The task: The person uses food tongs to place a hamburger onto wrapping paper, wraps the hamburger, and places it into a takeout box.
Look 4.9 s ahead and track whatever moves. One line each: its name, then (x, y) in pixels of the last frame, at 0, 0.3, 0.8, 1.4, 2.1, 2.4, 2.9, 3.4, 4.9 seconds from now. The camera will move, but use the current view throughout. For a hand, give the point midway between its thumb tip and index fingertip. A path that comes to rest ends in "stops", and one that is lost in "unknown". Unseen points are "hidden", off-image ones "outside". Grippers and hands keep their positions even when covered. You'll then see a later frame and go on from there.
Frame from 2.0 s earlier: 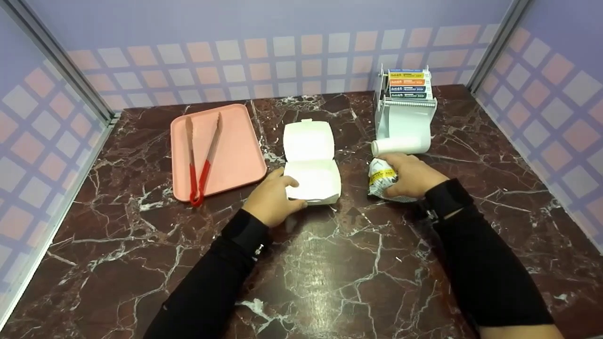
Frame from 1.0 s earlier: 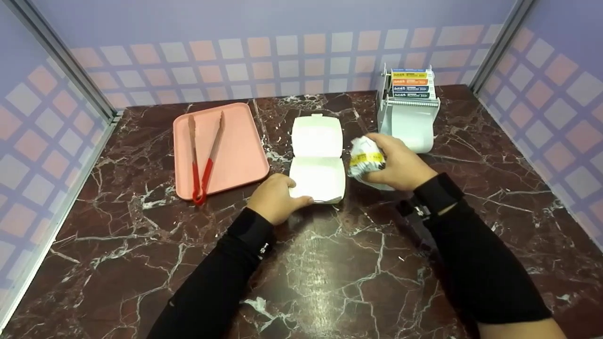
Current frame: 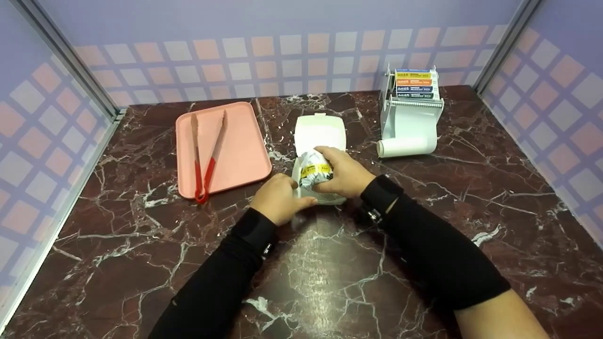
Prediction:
paper-wrapped hamburger: (316, 171) (314, 177) (311, 180) (313, 179) (322, 183) stops
clamshell takeout box with red printed lid: (320, 151) (323, 151) (323, 151) (323, 149) (325, 154) (325, 154) (322, 154) (323, 155) (326, 173)
left hand: (303, 193) (305, 189) (302, 189) (304, 186) (305, 186) (307, 178) (311, 181) (310, 181) (307, 163)
right hand: (310, 167) (308, 176) (310, 177) (307, 175) (346, 132) (346, 132) (340, 127) (335, 130) (338, 164)

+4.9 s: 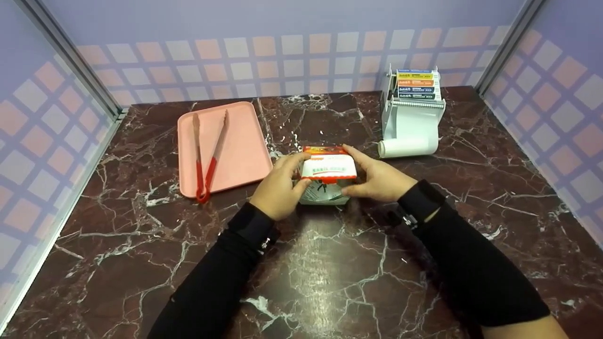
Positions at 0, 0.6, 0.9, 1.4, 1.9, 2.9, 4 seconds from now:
right hand: (339, 165) (335, 169) (333, 169) (331, 167) (327, 168) stops

